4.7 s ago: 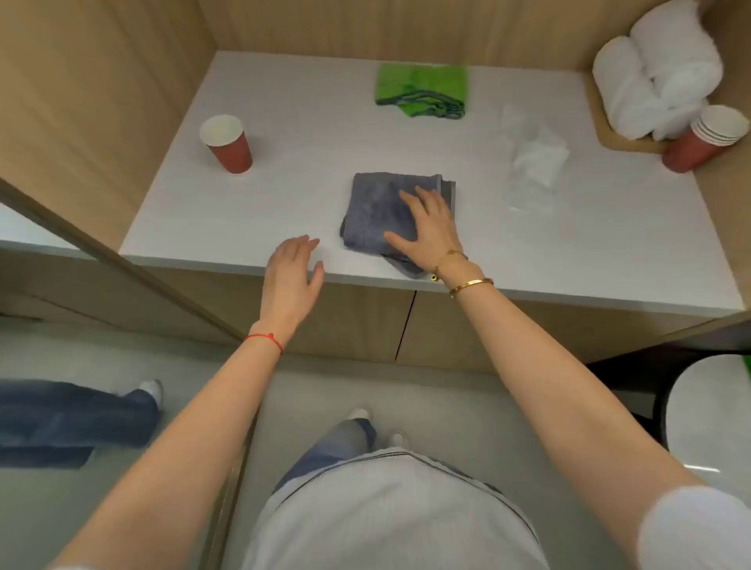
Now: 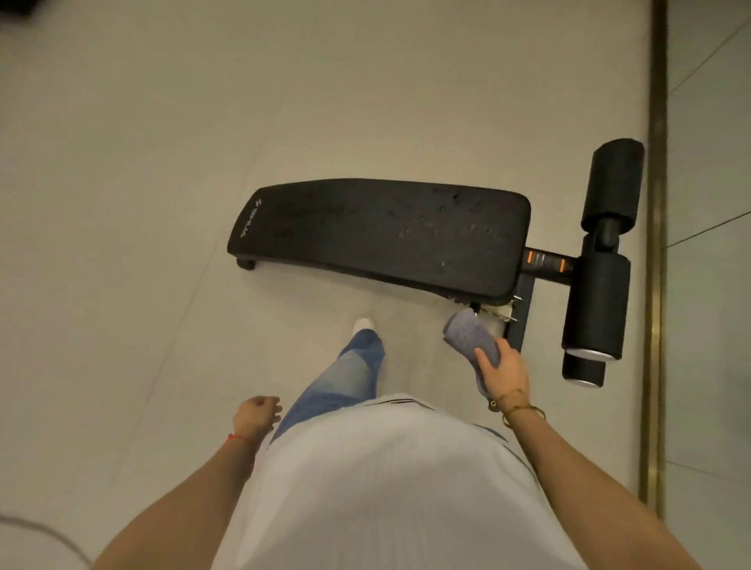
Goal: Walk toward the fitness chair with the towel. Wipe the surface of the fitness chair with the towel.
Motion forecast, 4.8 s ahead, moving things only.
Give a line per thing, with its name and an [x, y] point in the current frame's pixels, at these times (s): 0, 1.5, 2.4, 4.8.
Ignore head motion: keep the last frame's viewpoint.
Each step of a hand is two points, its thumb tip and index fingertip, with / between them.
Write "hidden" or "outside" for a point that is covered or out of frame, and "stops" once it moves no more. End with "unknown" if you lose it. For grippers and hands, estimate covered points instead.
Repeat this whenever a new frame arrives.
gray towel: [472, 341] [499, 211] [500, 231] hidden
left hand: [276, 407]/[279, 412] [416, 230]/[413, 213] [416, 230]/[413, 212] [438, 211]/[435, 194]
right hand: [477, 349]/[489, 343] [478, 214]/[485, 195] [480, 237]/[484, 216] unknown

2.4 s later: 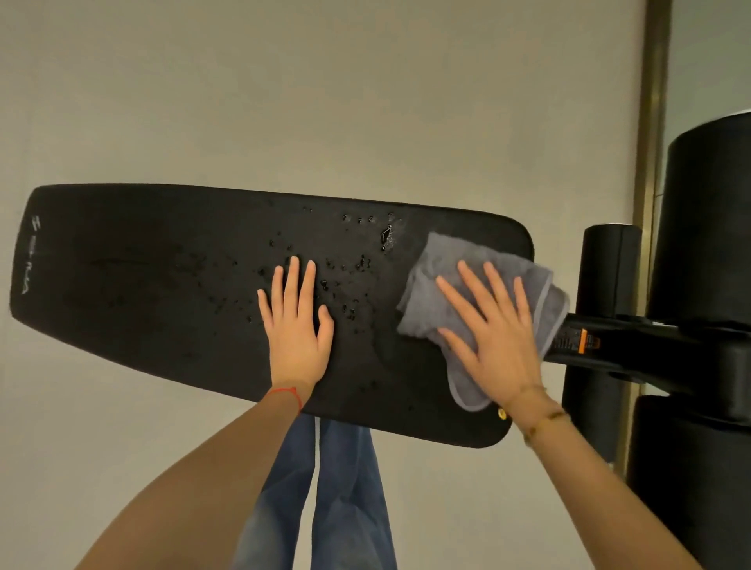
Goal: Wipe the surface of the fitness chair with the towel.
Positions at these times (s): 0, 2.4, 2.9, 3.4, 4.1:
gray towel: [481, 315] hidden [506, 377] [470, 233] [446, 214]
left hand: [318, 305]/[306, 265] [356, 262]/[345, 224] [355, 262]/[343, 224] [346, 255]/[333, 219] [337, 250]/[313, 217]

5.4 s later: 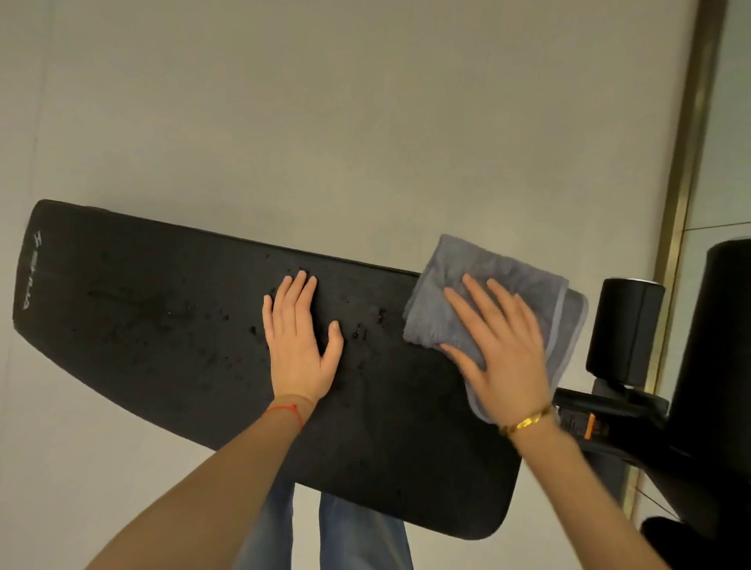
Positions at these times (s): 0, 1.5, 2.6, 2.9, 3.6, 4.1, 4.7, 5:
gray towel: [493, 317] [424, 353] [407, 313] [404, 404] [391, 289] [349, 271] [351, 270] [264, 256]
left hand: [331, 318]/[310, 278] [280, 371]/[277, 331] [280, 371]/[277, 331] [280, 373]/[277, 331] [236, 305]/[223, 263] [238, 305]/[228, 263] [238, 306]/[229, 264] [239, 306]/[230, 271]
right hand: [445, 342]/[457, 290] [371, 355]/[389, 306] [354, 317]/[372, 268] [359, 423]/[366, 365] [339, 280]/[362, 244] [307, 270]/[324, 237] [313, 274]/[325, 240] [222, 251]/[233, 219]

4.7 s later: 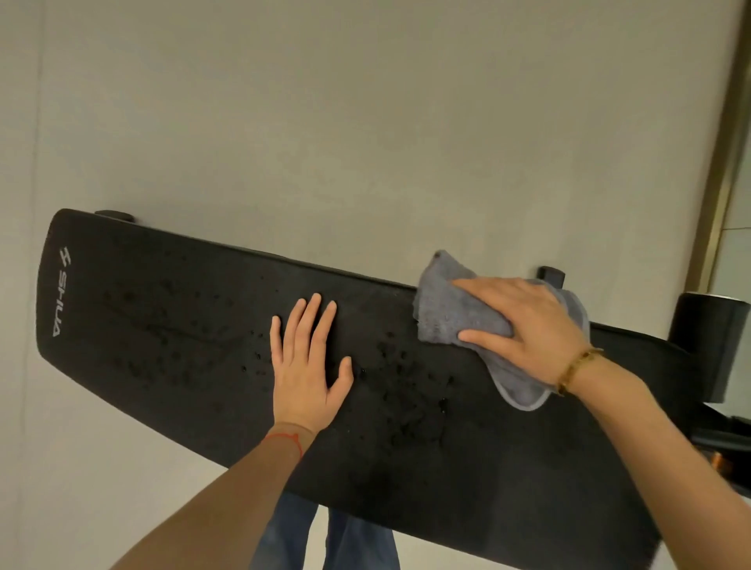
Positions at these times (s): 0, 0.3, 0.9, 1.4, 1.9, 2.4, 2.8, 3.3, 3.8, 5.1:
gray towel: [499, 323] [369, 294] [487, 465] [475, 490] [463, 472] [462, 412] [465, 386] [427, 438] [390, 465] [396, 354]
left hand: [345, 352]/[329, 303] [344, 351]/[327, 309] [338, 379]/[335, 334] [335, 410]/[327, 368] [335, 411]/[327, 371] [335, 412]/[326, 370] [335, 411]/[326, 369] [299, 398]/[291, 354] [293, 386]/[282, 343] [258, 371]/[245, 328]
right hand: [460, 329]/[452, 282] [329, 293]/[329, 251] [441, 498]/[438, 439] [434, 521]/[428, 474] [426, 501]/[418, 458] [410, 433]/[414, 385] [410, 392]/[429, 343] [381, 440]/[391, 393] [351, 465]/[351, 416] [343, 348]/[364, 302]

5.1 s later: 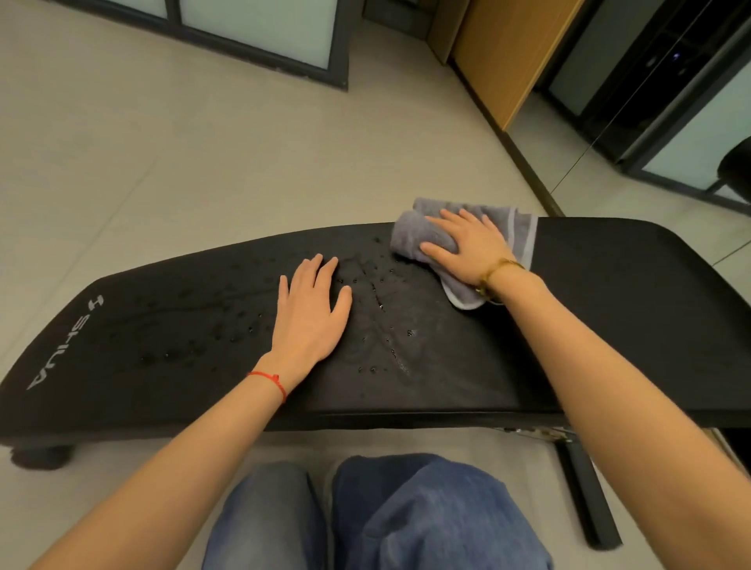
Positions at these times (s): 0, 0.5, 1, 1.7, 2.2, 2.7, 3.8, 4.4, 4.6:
gray towel: [465, 244] [476, 254] [481, 269] [448, 263] [434, 244] [432, 240] [440, 262] [443, 273] [459, 343]
right hand: [422, 244]/[428, 216] [435, 256]/[435, 224] [443, 270]/[440, 234] [410, 272]/[406, 236] [398, 246]/[397, 216] [396, 242]/[397, 214] [402, 270]/[401, 235] [406, 280]/[401, 245] [430, 366]/[408, 311]

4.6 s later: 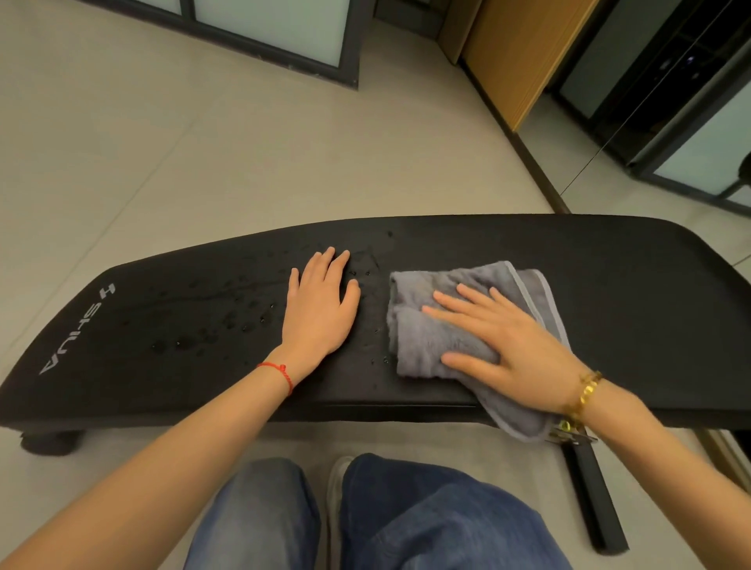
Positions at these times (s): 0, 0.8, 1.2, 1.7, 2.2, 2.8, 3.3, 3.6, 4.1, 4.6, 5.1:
gray towel: [475, 336] [421, 237] [429, 303] [447, 307] [431, 350] [449, 294] [447, 309] [409, 283] [398, 259] [393, 250] [391, 245]
left hand: [350, 277]/[343, 248] [312, 290]/[304, 260] [309, 290]/[304, 262] [309, 290]/[303, 259] [309, 289]/[304, 261] [308, 289]/[303, 260] [308, 290]/[303, 260] [309, 291]/[303, 262] [310, 291]/[303, 261] [271, 306]/[264, 276] [271, 305]/[264, 275]
right hand: [445, 358]/[423, 303] [384, 238]/[384, 211] [401, 321]/[384, 274] [415, 318]/[402, 271] [396, 376]/[376, 321] [414, 302]/[405, 257] [414, 320]/[404, 274] [372, 296]/[366, 256] [360, 270]/[359, 236] [356, 260]/[354, 228] [353, 252]/[354, 222]

